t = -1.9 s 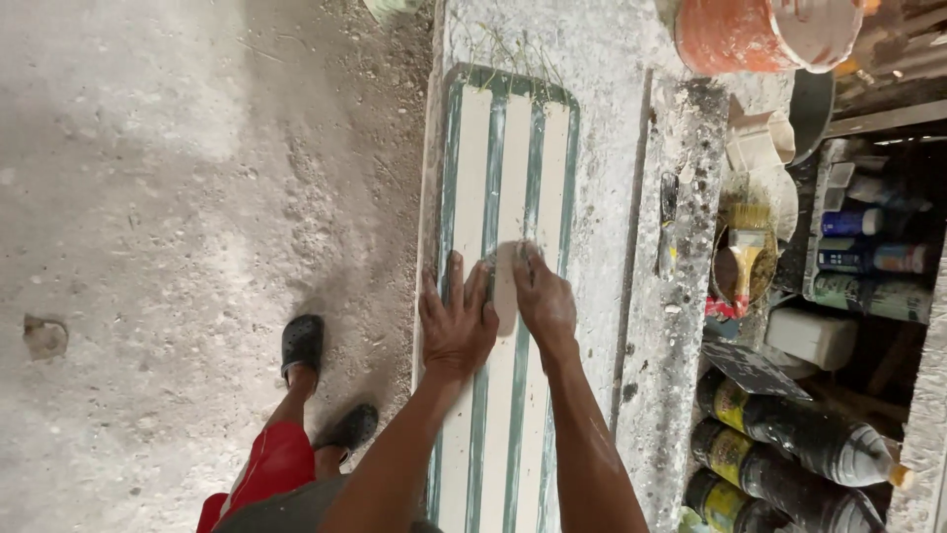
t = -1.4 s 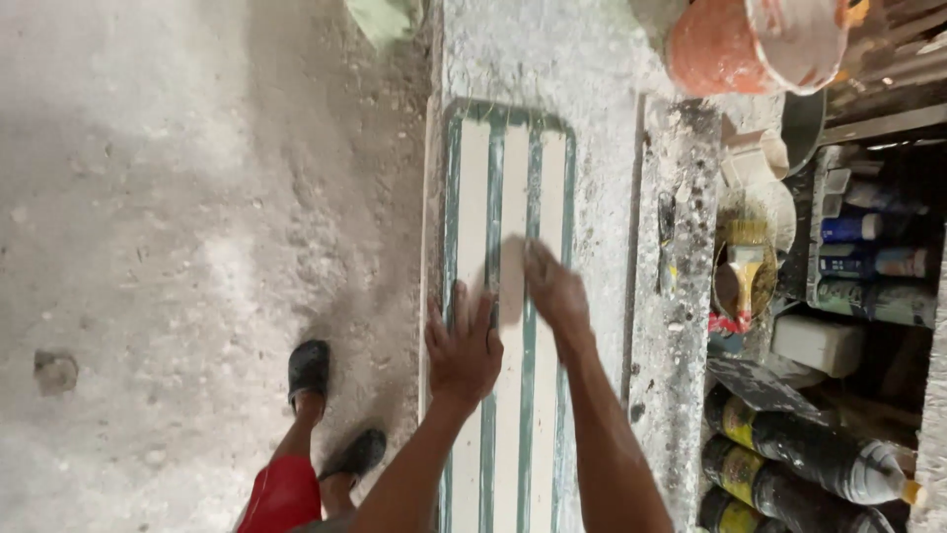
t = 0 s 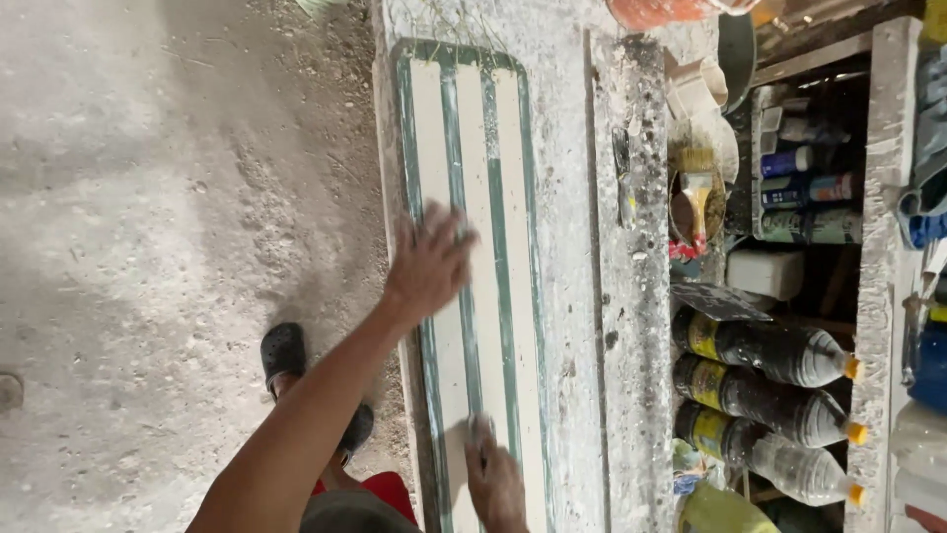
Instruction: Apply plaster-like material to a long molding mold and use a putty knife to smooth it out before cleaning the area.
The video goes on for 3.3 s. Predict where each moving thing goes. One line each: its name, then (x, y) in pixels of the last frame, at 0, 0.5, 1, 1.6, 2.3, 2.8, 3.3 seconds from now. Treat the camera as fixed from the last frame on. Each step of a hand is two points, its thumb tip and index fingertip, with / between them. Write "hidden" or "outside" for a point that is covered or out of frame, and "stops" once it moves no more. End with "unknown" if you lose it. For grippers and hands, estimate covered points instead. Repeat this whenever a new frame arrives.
metal putty knife with orange handle: (481, 431) (474, 411) (473, 345) (477, 368) (467, 205) (466, 183) (465, 157)
left hand: (469, 269)/(468, 232) (479, 239)/(459, 194) (480, 233)/(459, 185) (477, 211)/(453, 168) (458, 193)/(437, 162) (412, 218)/(433, 202) (444, 236)/(429, 199)
right hand: (471, 434)/(479, 416) (464, 415)/(472, 401) (457, 368)/(468, 348) (462, 368)/(472, 353) (459, 213)/(462, 214) (452, 206)/(459, 200) (454, 172)/(461, 161)

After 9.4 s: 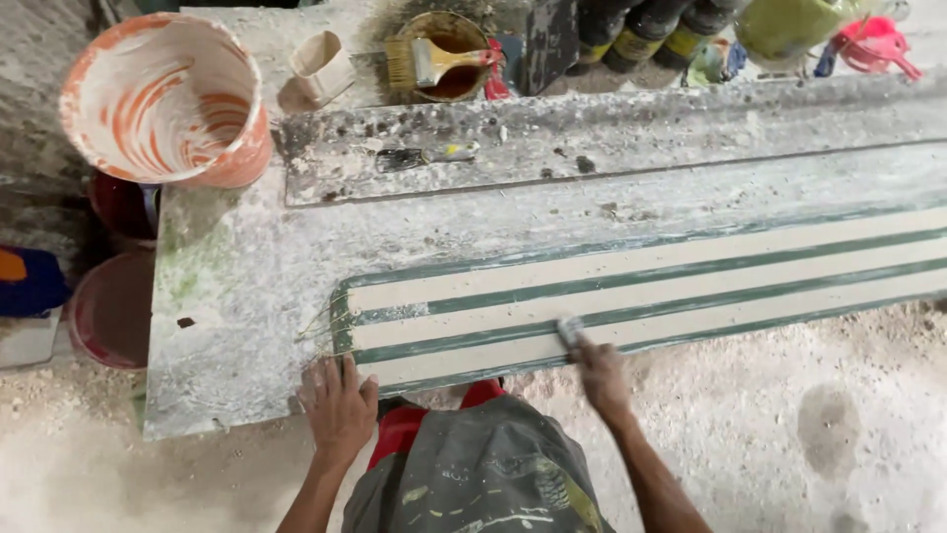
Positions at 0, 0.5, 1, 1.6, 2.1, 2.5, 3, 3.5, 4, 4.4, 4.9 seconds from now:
metal putty knife with orange handle: (573, 336) (470, 361) (510, 350) (712, 358) (511, 413) (437, 427) (396, 431) (400, 441) (362, 451) (435, 438) (539, 417)
left hand: (373, 384)/(346, 359) (392, 389)/(369, 356) (386, 402)/(358, 369) (407, 419)/(383, 382) (387, 441)/(387, 398) (369, 439)/(367, 395) (355, 428)/(355, 398) (337, 422)/(333, 397) (342, 414)/(337, 390) (349, 414)/(339, 390) (432, 419)/(419, 387)
right hand: (577, 351)/(573, 336) (493, 382)/(471, 358) (537, 359)/(530, 346) (715, 373)/(706, 367) (519, 424)/(517, 416) (441, 455)/(442, 447) (407, 460)/(413, 459) (409, 467)/(415, 469) (377, 472)/(388, 471) (454, 464)/(450, 437) (561, 435)/(558, 417)

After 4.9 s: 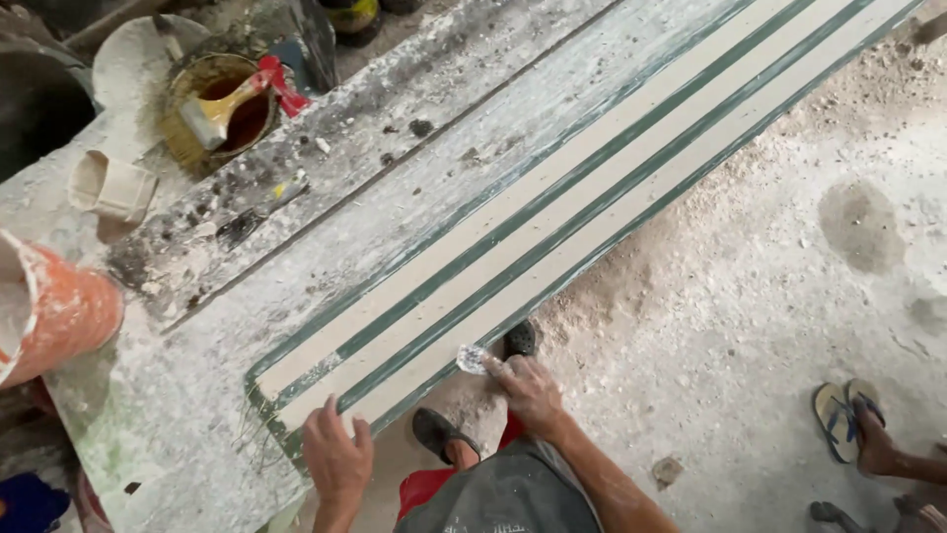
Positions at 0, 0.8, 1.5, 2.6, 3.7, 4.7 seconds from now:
metal putty knife with orange handle: (478, 361) (712, 172) (523, 214) (408, 195) (303, 279) (315, 269)
left hand: (361, 420)/(334, 397) (503, 300)/(482, 266) (436, 296)/(421, 271) (400, 275)/(338, 292) (397, 265)/(331, 296) (395, 268)/(333, 293)
right hand: (508, 367)/(497, 352) (701, 198)/(707, 181) (537, 229)/(532, 203) (422, 201)/(414, 195) (310, 286)/(308, 274) (316, 280)/(319, 270)

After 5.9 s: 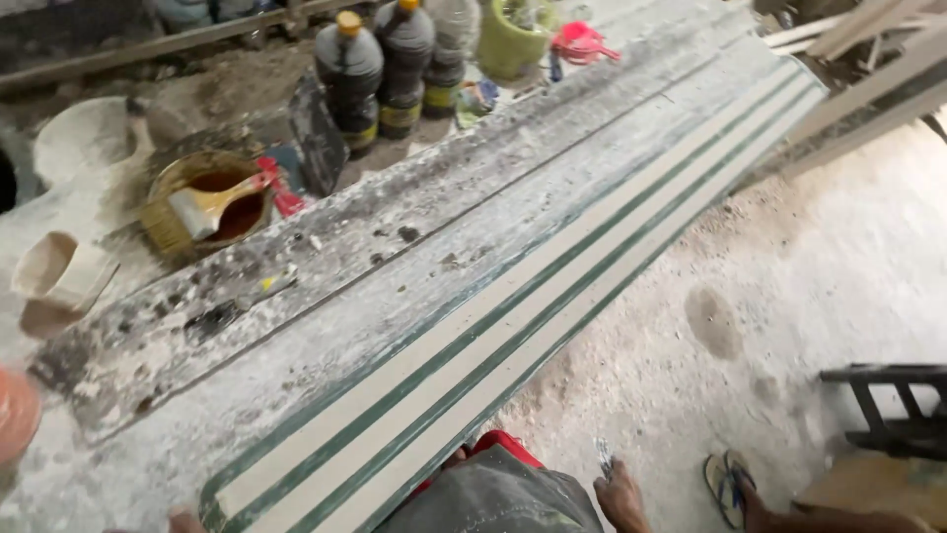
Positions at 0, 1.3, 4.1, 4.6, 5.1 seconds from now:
metal putty knife with orange handle: (605, 460) (658, 296) (474, 173) stops
long green mold with white plaster stripes: (545, 301) (545, 301) (676, 176) (652, 209) (610, 228)
left hand: (258, 473)/(222, 458) (432, 452)/(371, 442) unknown
right hand: (601, 477)/(610, 457) (664, 303)/(658, 311) (667, 187)/(656, 210) (644, 258)/(642, 281) (552, 201)/(554, 218)

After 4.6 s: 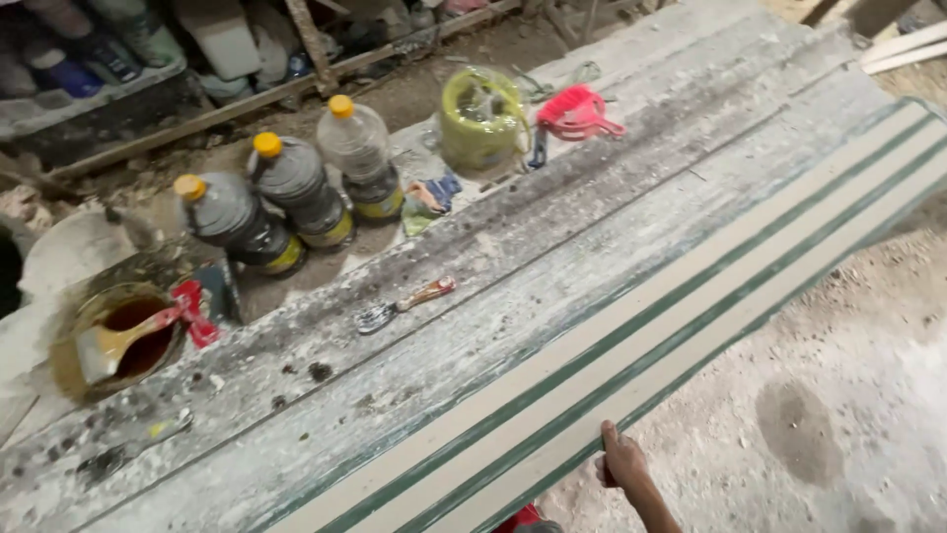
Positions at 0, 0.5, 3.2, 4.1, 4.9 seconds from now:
long green mold with white plaster stripes: (636, 343) (487, 413) outside stops
pink plastic hand brush: (576, 114) (576, 114) outside (84, 505) outside
right hand: (612, 418)/(603, 451) (456, 356)/(466, 372) outside outside outside

